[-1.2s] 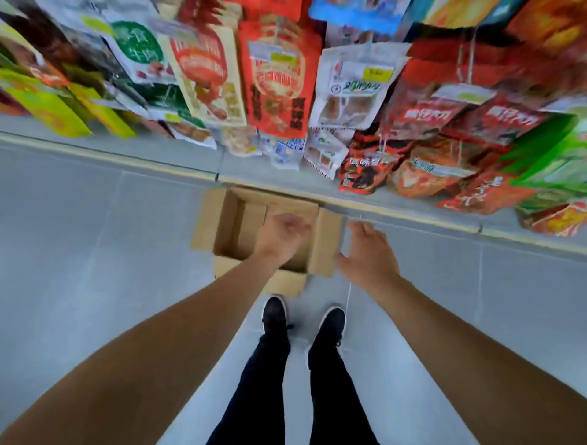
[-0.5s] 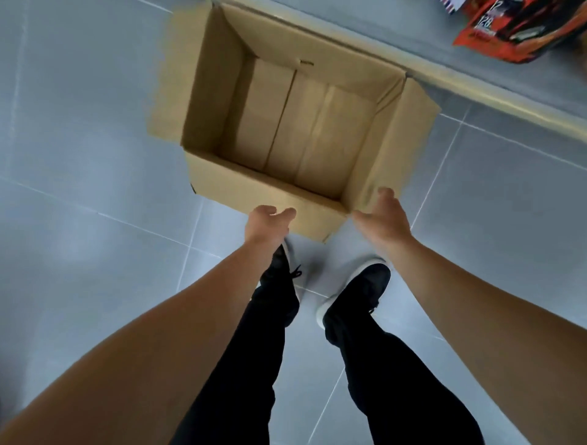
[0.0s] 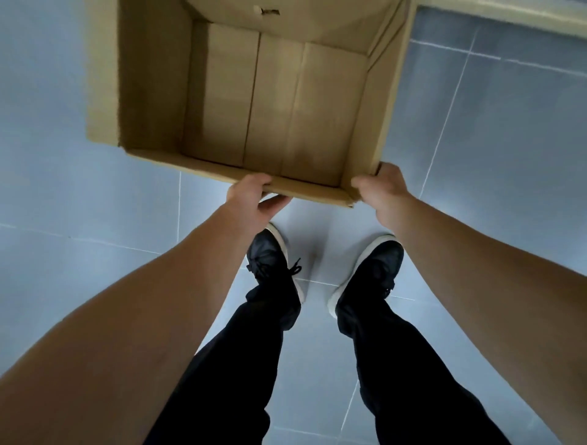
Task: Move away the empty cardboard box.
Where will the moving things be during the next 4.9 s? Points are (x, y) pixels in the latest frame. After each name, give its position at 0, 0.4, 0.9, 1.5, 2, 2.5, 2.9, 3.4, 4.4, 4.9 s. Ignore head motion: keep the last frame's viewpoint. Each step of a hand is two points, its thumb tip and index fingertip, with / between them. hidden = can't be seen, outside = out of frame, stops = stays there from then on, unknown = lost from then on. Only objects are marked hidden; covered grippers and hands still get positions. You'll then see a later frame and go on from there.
empty open cardboard box: (261, 87) hidden hidden hidden hidden hidden hidden hidden outside outside
left hand: (276, 181)/(274, 181) (318, 271)/(316, 269) unknown
right hand: (354, 182)/(356, 176) (480, 318)/(476, 304) unknown

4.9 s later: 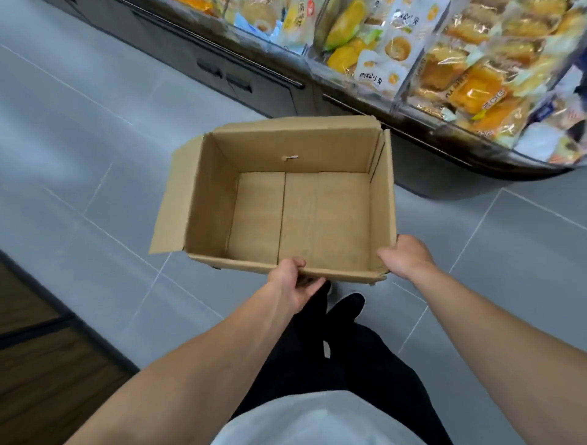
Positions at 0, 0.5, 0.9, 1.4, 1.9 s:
empty open cardboard box: (289, 202) (338, 230) (341, 226) (342, 217) (353, 200)
left hand: (307, 267)/(309, 264) (333, 283)/(332, 282) (331, 266)/(330, 266) (336, 250)/(334, 251) (346, 232)/(344, 234)
right hand: (382, 255)/(379, 255) (397, 306)/(406, 294) (376, 287)/(382, 283) (370, 266)/(377, 266) (376, 248)/(384, 244)

